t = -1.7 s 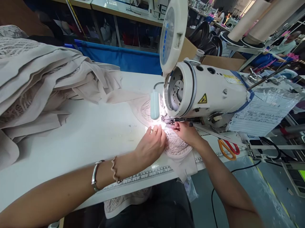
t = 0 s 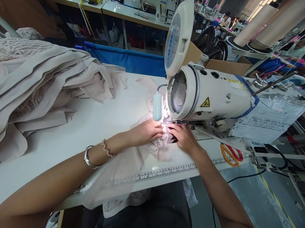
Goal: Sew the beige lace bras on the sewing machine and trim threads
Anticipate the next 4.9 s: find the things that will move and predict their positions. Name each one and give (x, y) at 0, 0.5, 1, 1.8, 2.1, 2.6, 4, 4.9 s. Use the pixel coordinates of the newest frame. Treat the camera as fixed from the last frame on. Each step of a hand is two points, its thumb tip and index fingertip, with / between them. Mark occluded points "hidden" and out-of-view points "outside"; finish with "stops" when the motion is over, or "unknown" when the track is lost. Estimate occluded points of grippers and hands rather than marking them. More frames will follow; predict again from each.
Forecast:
beige lace bra: (150, 124) (148, 121) (145, 119) (143, 117) (142, 117) (141, 116) (141, 106) (141, 106)
beige lace bra: (29, 57) (29, 57) (29, 57) (29, 57) (29, 57) (29, 57) hidden (92, 190)
small thread snips with black blades: (174, 140) (175, 143) (175, 142) (178, 144) (178, 142) (178, 143) (172, 156) (170, 165)
left hand: (162, 134)/(162, 137) (157, 129)/(160, 135) (158, 132)/(163, 136) (157, 130)/(155, 135) (158, 132)/(161, 133) (156, 131)/(164, 133) unknown
right hand: (179, 132)/(167, 131) (174, 133)/(166, 136) (176, 133)/(165, 133) (173, 135)/(169, 140) (173, 133)/(170, 138) (176, 133)/(170, 138) (177, 152)/(169, 153) (159, 190)/(152, 207)

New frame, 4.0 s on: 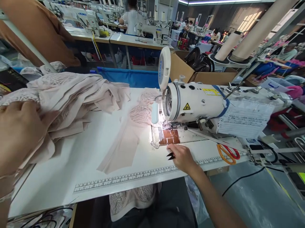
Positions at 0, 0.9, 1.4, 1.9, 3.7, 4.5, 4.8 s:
beige lace bra: hidden (111, 167) (152, 168) (152, 165) (137, 169) (146, 164) (162, 164)
small thread snips with black blades: (172, 156) (169, 162) (167, 166) (164, 161) (138, 178) (158, 166) (174, 159)
right hand: (175, 152)/(169, 153) (158, 175)/(153, 189) (157, 162)/(157, 172) (156, 155)/(162, 165) (135, 180)/(140, 182) (155, 168)/(156, 171) (172, 163)/(175, 166)

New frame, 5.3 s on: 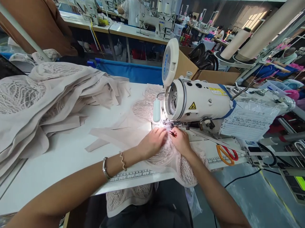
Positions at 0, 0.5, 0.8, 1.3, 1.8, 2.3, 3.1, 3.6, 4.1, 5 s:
beige lace bra: (171, 155) (170, 159) (170, 159) (171, 159) (171, 158) (171, 157) (164, 152) (165, 148) (163, 143) (164, 137)
small thread snips with black blades: (173, 134) (170, 139) (167, 139) (167, 140) (167, 140) (170, 138) (176, 147) (175, 144) (173, 141) (174, 137)
left hand: (164, 139)/(166, 134) (168, 145)/(165, 135) (165, 146)/(165, 138) (165, 145)/(165, 132) (165, 144)/(165, 131) (160, 148)/(166, 141) (163, 145)/(163, 142) (164, 145)/(165, 144) (163, 142)/(163, 141) (164, 143)/(164, 135)
right hand: (169, 133)/(171, 136) (170, 134)/(168, 135) (169, 135)/(164, 130) (169, 136)/(165, 130) (170, 137)/(165, 130) (175, 138)/(165, 131) (174, 144)/(173, 147) (179, 144)/(168, 132) (177, 140)/(166, 132) (175, 132)/(165, 130)

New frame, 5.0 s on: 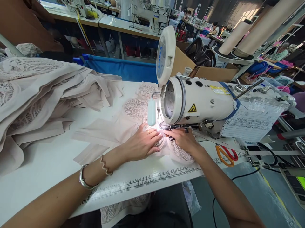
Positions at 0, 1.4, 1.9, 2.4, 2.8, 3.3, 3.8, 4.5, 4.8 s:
beige lace bra: (141, 101) (141, 101) (141, 99) (94, 92) (90, 94) (106, 142) (124, 198) outside outside
small thread snips with black blades: (172, 139) (173, 139) (188, 130) (148, 162) (133, 117) (153, 143) (160, 194) (186, 215) (184, 199)
left hand: (161, 148)/(161, 138) (161, 142)/(160, 134) (138, 106)/(136, 104) (55, 68)/(88, 73) (33, 63)/(78, 70) unknown
right hand: (173, 134)/(162, 132) (177, 138)/(165, 135) (181, 131)/(180, 129) (141, 155)/(140, 171) (135, 109)/(133, 115) (142, 140)/(135, 154) (158, 196)/(148, 198) outside (178, 209)/(185, 208)

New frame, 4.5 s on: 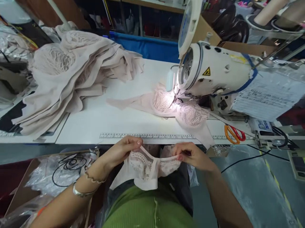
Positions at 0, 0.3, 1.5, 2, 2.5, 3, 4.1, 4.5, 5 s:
beige lace bra: (152, 168) (157, 176) (172, 162) (165, 170) (164, 157) (162, 155) (168, 161) stops
small thread snips with black blades: (186, 153) (186, 146) (186, 172) (197, 173) (204, 161) (203, 155) (190, 158) (190, 155) (196, 150)
left hand: (145, 144)/(132, 154) (145, 142)/(134, 153) (170, 163)/(173, 159) (156, 152)/(153, 154) (146, 147)/(146, 148) (146, 145)/(145, 146) (171, 155)/(166, 163) (168, 153)/(166, 161) (174, 152)/(172, 157)
right hand: (175, 158)/(180, 163) (181, 146)/(186, 155) (174, 163)/(170, 167) (184, 174)/(184, 179) (190, 154)/(195, 162) (190, 152)/(193, 157) (177, 157)/(178, 159) (177, 151)/(183, 156) (187, 146)/(183, 154)

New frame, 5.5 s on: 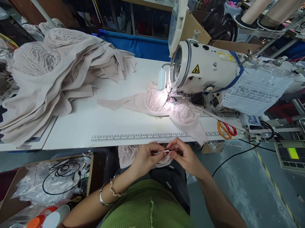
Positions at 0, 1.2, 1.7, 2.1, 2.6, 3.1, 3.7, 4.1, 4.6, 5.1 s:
beige lace bra: (163, 158) (161, 158) (157, 156) (155, 158) (117, 181) (113, 152) (111, 153) (112, 152) (119, 159) (145, 156)
small thread snips with black blades: (180, 153) (209, 159) (192, 143) (168, 157) (167, 157) (141, 140) (140, 139) (143, 149) (158, 163) (168, 153)
left hand: (168, 152)/(168, 157) (139, 152)/(138, 154) (139, 154)/(137, 158) (149, 156)/(146, 159) (99, 181)/(90, 186) (85, 137)/(88, 139) (86, 136)/(87, 137) (86, 137)/(87, 138) (95, 158)/(96, 162) (134, 151)/(136, 148)
right hand: (168, 151)/(168, 150) (196, 152)/(193, 158) (182, 141)/(182, 142) (169, 151)/(161, 154) (158, 155)/(158, 161) (140, 139)/(140, 141) (141, 137)/(139, 137) (150, 141)/(138, 138) (154, 155)/(149, 157) (164, 145)/(164, 145)

